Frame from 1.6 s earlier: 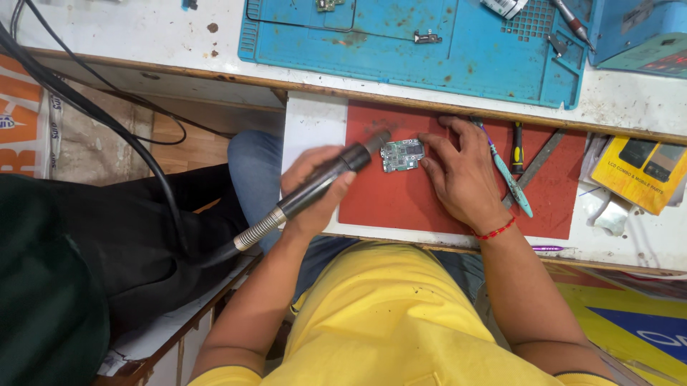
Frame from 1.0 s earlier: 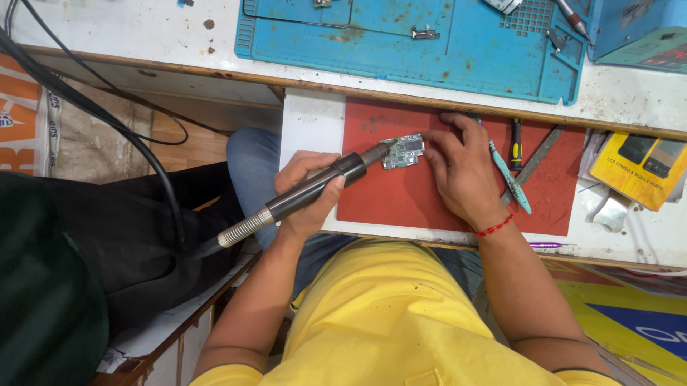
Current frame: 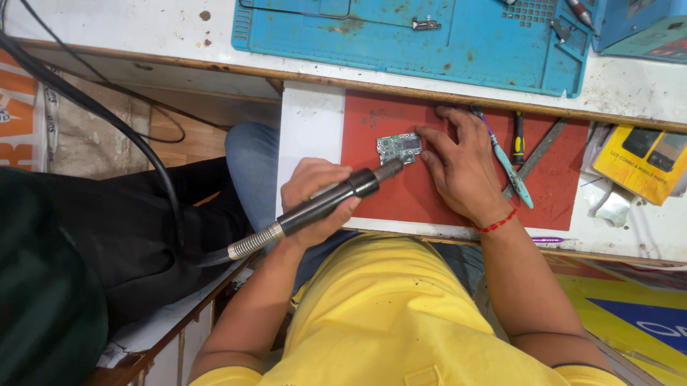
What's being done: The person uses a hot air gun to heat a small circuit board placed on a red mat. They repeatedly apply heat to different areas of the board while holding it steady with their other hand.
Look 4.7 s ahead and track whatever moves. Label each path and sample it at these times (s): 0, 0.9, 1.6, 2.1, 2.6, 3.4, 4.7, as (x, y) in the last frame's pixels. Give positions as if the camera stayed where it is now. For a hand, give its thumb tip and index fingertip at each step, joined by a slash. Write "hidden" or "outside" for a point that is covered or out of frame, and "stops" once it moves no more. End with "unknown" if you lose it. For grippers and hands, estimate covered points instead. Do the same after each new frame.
black hot air gun handpiece: (320, 205) (319, 197) (305, 189) (314, 187) (316, 195) (311, 184) (314, 190)
left hand: (355, 194)/(343, 171) (352, 190)/(341, 169) (343, 180)/(328, 158) (350, 182)/(336, 155) (355, 190)/(343, 165) (345, 175)/(332, 153) (349, 180)/(339, 161)

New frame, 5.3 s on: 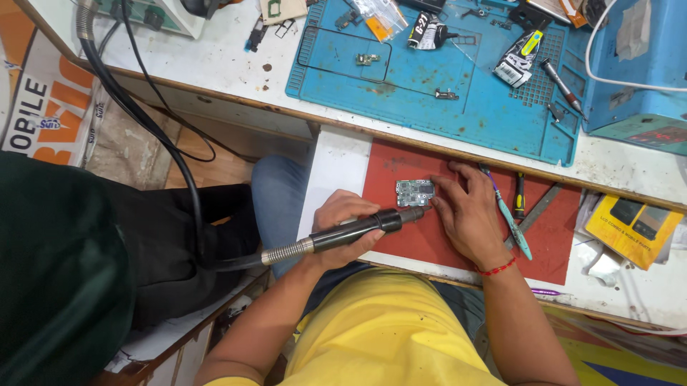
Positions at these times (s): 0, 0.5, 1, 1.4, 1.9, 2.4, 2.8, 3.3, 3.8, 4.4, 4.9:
black hot air gun handpiece: (348, 232) (346, 237) (348, 240) (344, 230) (345, 230) (349, 232) (347, 230) (347, 233) (339, 229) (335, 228) (335, 224)

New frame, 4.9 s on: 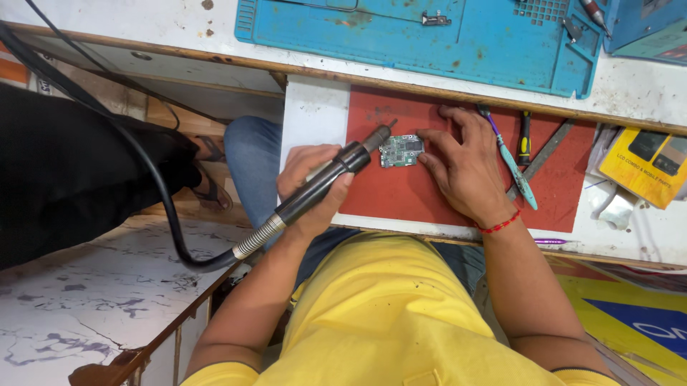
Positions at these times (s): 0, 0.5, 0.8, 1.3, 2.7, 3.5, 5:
black hot air gun handpiece: (316, 188) (319, 191) (319, 202) (307, 190) (316, 199) (311, 187) (313, 198)
right hand: (422, 158)/(422, 133) (423, 155)/(426, 129) (433, 147)/(435, 123) (431, 149)/(431, 122) (422, 157)/(419, 132) (420, 161)/(416, 133) (427, 153)/(428, 126)

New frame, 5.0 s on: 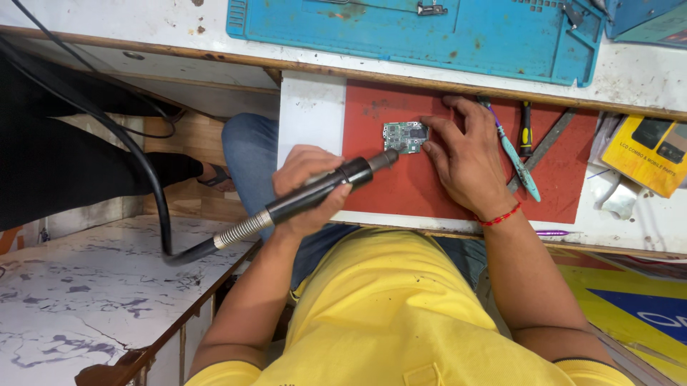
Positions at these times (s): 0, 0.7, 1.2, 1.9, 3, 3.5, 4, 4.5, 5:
black hot air gun handpiece: (311, 194) (316, 188) (316, 184) (321, 194) (305, 181) (303, 182) (346, 185) outside outside
left hand: (346, 180)/(335, 163) (352, 179)/(338, 153) (354, 176)/(342, 150) (359, 187)/(351, 167) (351, 172)/(338, 153) (348, 172)/(333, 149) (344, 190)/(352, 169) outside outside
right hand: (426, 146)/(427, 119) (423, 148)/(421, 121) (424, 150)/(422, 123) (423, 149)/(420, 123) (426, 144)/(426, 119) (428, 142)/(432, 114) (391, 180)/(396, 141) (407, 163)/(430, 134) (493, 159)/(514, 137)

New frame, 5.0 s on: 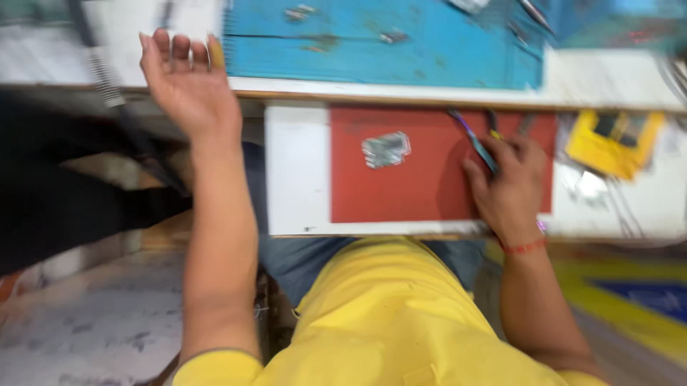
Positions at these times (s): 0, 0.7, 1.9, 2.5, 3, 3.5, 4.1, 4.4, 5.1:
teal and purple toothbrush: (479, 148) (414, 168) (383, 172) (405, 139) (402, 151) (396, 155) (388, 154) (404, 131) (400, 134)
left hand: (152, 46)/(172, 44) (381, 173)/(369, 143) (372, 170)/(353, 141) (380, 172)/(360, 145) (383, 170)/(365, 141) (381, 171)/(363, 140) (376, 170)/(355, 139) (378, 168)/(356, 139) (380, 167)/(358, 138)
right hand: (470, 165)/(486, 143) (433, 194)/(419, 166) (420, 192)/(389, 160) (433, 181)/(408, 153) (430, 182)/(409, 152) (427, 185)/(404, 154) (418, 180)/(395, 151) (435, 171)/(410, 135) (420, 168)/(405, 139)

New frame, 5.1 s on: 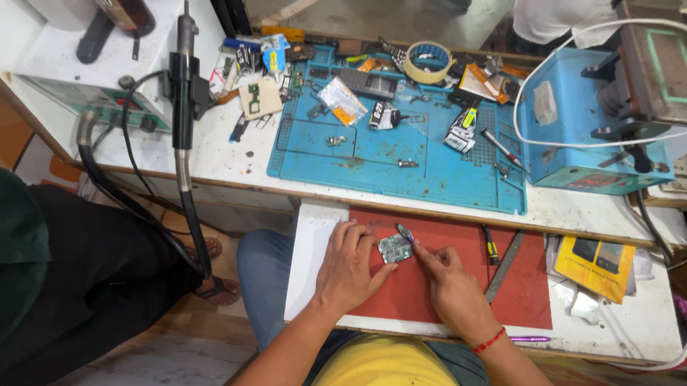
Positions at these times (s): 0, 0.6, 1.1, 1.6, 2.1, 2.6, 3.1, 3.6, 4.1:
teal and purple toothbrush: (412, 240) (406, 260) (409, 251) (417, 246) (421, 244) (415, 249) (400, 253) (409, 261) (403, 264)
right hand: (428, 273)/(415, 245) (431, 289)/(405, 257) (436, 286)/(414, 255) (437, 279)/(420, 249) (441, 276)/(422, 248) (439, 285)/(418, 255) (432, 293)/(408, 259) (439, 298)/(411, 265) (436, 300)/(408, 266)

